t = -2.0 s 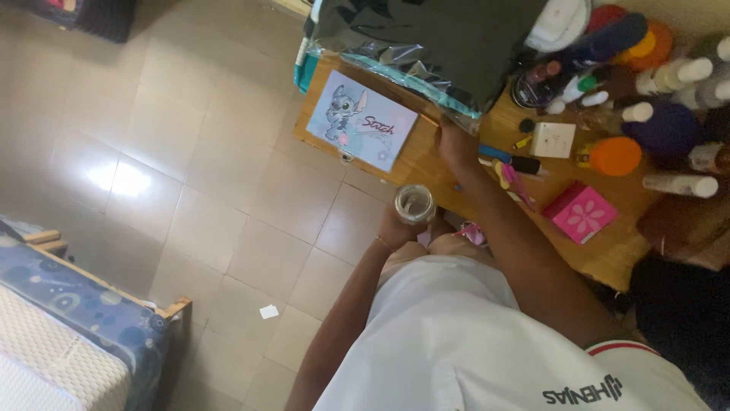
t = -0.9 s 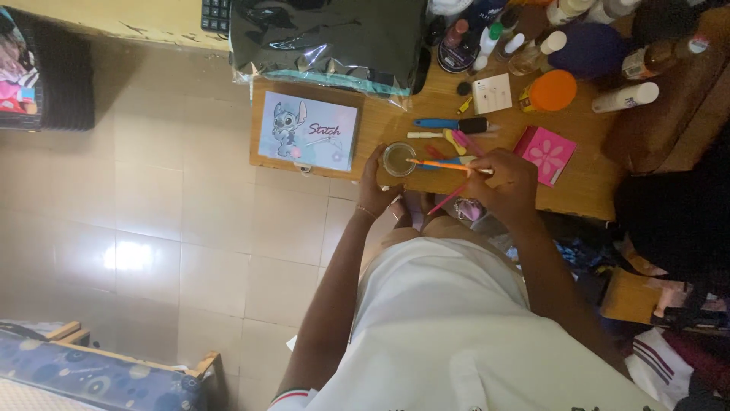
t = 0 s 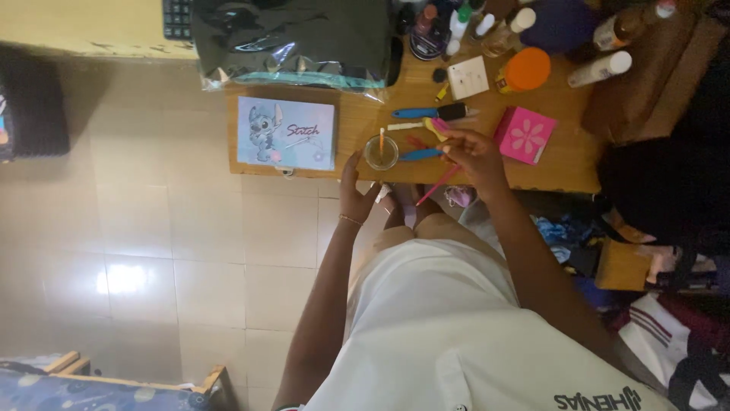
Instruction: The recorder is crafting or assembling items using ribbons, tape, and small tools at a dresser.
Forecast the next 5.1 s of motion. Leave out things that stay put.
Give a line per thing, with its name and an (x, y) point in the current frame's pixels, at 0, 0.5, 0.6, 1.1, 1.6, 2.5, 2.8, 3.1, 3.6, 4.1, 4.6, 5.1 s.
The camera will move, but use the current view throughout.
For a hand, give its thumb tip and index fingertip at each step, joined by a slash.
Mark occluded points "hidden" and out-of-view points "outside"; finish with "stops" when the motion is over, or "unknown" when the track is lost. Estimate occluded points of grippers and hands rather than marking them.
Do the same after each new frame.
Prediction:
pink beaded pouch: (460, 196) (460, 196) (460, 196) (460, 196) (460, 196) (460, 196) (460, 196) (431, 188) (422, 229) (504, 244) (510, 252) (510, 252)
left hand: (380, 184)/(359, 152) (382, 211)/(357, 179) (386, 222)/(360, 192) (415, 298)/(401, 270) (393, 287)/(387, 261) (383, 266)/(383, 248) (385, 251)/(386, 234) (391, 244)/(395, 226) (411, 224)/(405, 203) (504, 252)/(507, 235) (444, 242)/(450, 229) (379, 203)/(381, 190)
right hand: (449, 148)/(445, 134) (470, 185)/(468, 169) (473, 192)/(470, 177) (463, 282)/(460, 268) (412, 272)/(410, 262) (395, 227)/(397, 221) (402, 203)/(404, 194) (410, 201)/(421, 190) (420, 248)/(423, 238) (481, 281)/(495, 284) (456, 267)/(466, 262) (394, 195)/(395, 183)

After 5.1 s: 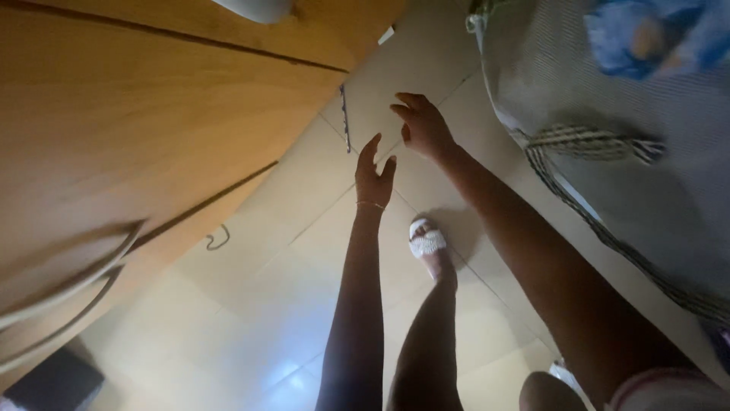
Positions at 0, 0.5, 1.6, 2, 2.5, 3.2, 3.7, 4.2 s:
blue patterned pencil: (344, 119) (344, 119) (348, 101) (346, 109) (338, 136) hidden hidden hidden
small white eraser: (386, 35) (396, 38) (293, 190) (300, 218) (227, 214) hidden hidden hidden
left hand: (392, 159)/(377, 136) (368, 174)/(349, 149) (312, 191)/(312, 177) (324, 221)/(322, 209) (283, 206)/(276, 188) unknown
right hand: (409, 123)/(392, 106) (418, 67)/(392, 47) (351, 147)/(346, 140) (390, 165)/(390, 155) (359, 125)/(362, 109) unknown

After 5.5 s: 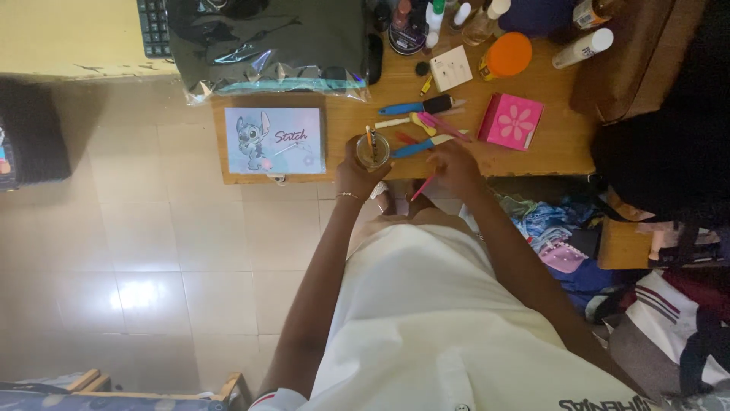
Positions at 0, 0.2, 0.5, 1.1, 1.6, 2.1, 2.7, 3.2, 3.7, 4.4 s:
clear glass jar: (372, 150) (380, 147) (386, 143) (403, 141) (403, 139) stops
pink pencil: (423, 186) (422, 190) (432, 172) (476, 129) (420, 136) (408, 128) (408, 128) (408, 128) (408, 128) hidden
black thread spool: (437, 104) (437, 104) (437, 104) (437, 104) (437, 104) (437, 104) (437, 104) (437, 104) (441, 93) (458, 88)
pink pen: (445, 128) (445, 128) (445, 128) (445, 128) (445, 128) (445, 128) (445, 128) (445, 112) (457, 98) (517, 89)
left hand: (394, 165)/(361, 135) (398, 162)/(369, 132) (404, 160)/(377, 129) (420, 159)/(392, 128) (413, 168)/(380, 135) (403, 163)/(380, 135) (387, 157)/(377, 143) (394, 150)/(392, 147) (402, 149)/(388, 153) (450, 105)/(452, 75)
right hand: (434, 168)/(432, 160) (430, 184)/(426, 177) (439, 168)/(437, 162) (472, 131)/(473, 124) (420, 138)/(419, 125) (465, 129)/(462, 119) (468, 126)/(469, 114) (429, 109)/(442, 116) (439, 103)/(446, 105) (479, 77)/(478, 79)

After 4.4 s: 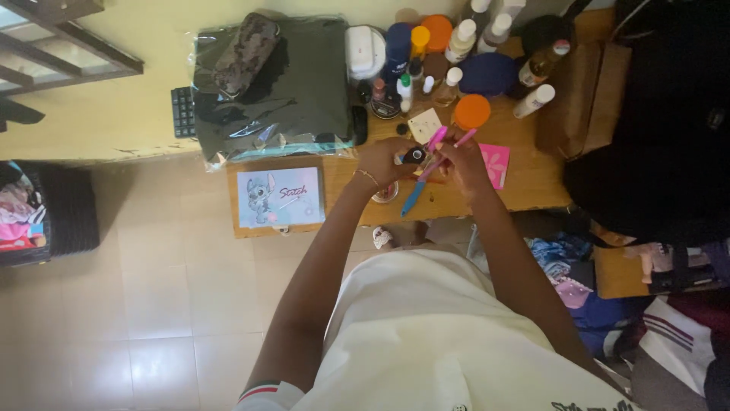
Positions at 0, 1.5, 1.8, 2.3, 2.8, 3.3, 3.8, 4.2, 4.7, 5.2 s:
orange pencil: hidden (382, 178) (413, 174) (400, 175) (370, 184) (376, 180) hidden hidden hidden hidden
pink pencil: hidden (392, 184) (415, 172) (407, 174) (389, 181) hidden hidden hidden hidden hidden
small white eraser: hidden (338, 198) (343, 200) (351, 204) (368, 202) (368, 202) (369, 203) hidden hidden hidden
black thread spool: (415, 155) (357, 186) (370, 190) (378, 195) hidden hidden hidden hidden hidden hidden
pink pen: (447, 155) (419, 179) (452, 180) (439, 183) (413, 190) (407, 187) (405, 193) (407, 188) (427, 183) (405, 188)
left hand: (417, 168)/(416, 145) (361, 191)/(349, 175) (377, 199)/(368, 180) (366, 201)/(364, 183) (386, 204)/(380, 172) (386, 199)/(385, 186) (394, 203)/(389, 180) (394, 199)/(388, 190) (372, 183)/(378, 179) (369, 182)/(376, 184)
right hand: (438, 146)/(438, 147) (403, 170)/(405, 174) (442, 162)/(449, 166) (431, 163)/(434, 166) (396, 178)/(402, 178) (386, 180)/(390, 176) (389, 181)/(382, 171) (393, 172)/(386, 164) (427, 162)/(425, 175) (396, 185)/(401, 181)

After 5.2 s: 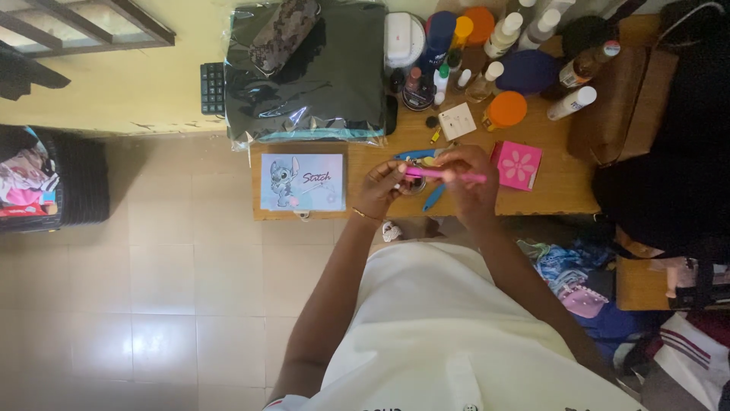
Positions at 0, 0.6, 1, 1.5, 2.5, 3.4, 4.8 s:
small white eraser: hidden hidden hidden (392, 185) (377, 187) (392, 189) (395, 197)
pink pen: (447, 175) (452, 166) (458, 168) (427, 177) (416, 173) stops
blue-handled knife: (437, 194) (437, 194) (437, 194) (437, 194) (449, 178) (457, 166) (408, 178)
left hand: (403, 167)/(409, 170) (402, 167)/(402, 160) (411, 174)/(402, 151) (407, 184)/(406, 169) (373, 176)/(380, 179) (388, 181)/(394, 174) (413, 189)/(408, 185)
right hand: (441, 170)/(445, 167) (476, 150)/(469, 157) (475, 153)/(476, 162) (410, 176)/(421, 174) (435, 208)/(430, 195) (470, 165)/(471, 153) (474, 168)/(473, 162)

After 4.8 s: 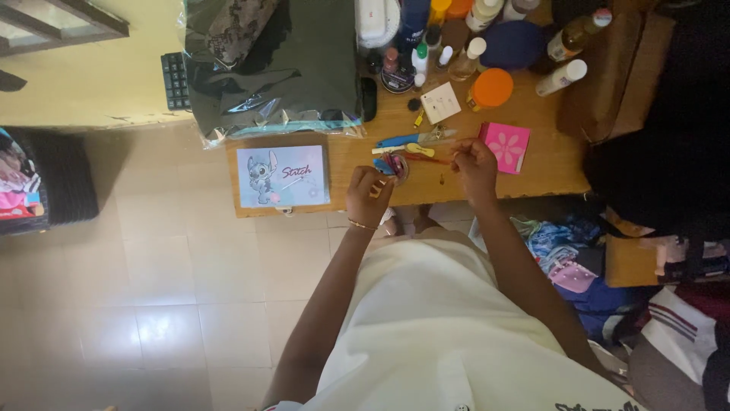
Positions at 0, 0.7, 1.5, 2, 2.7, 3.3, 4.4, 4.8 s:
blue-handled knife: (414, 138) (408, 137) (478, 96) (467, 135) (436, 147) (416, 156) (399, 174) (399, 174)
left hand: (393, 182)/(387, 178) (381, 171)/(372, 176) (379, 162)/(371, 167) (398, 175)/(372, 136) (394, 186)/(391, 153) (392, 188)/(380, 147) (390, 189)/(379, 157) (407, 184)/(387, 152)
right hand: (456, 153)/(455, 147) (413, 146)/(416, 133) (469, 112)/(478, 100) (480, 127)/(472, 128) (437, 144)/(437, 138) (414, 155)/(416, 151) (433, 164)/(432, 158) (431, 168)/(437, 165)

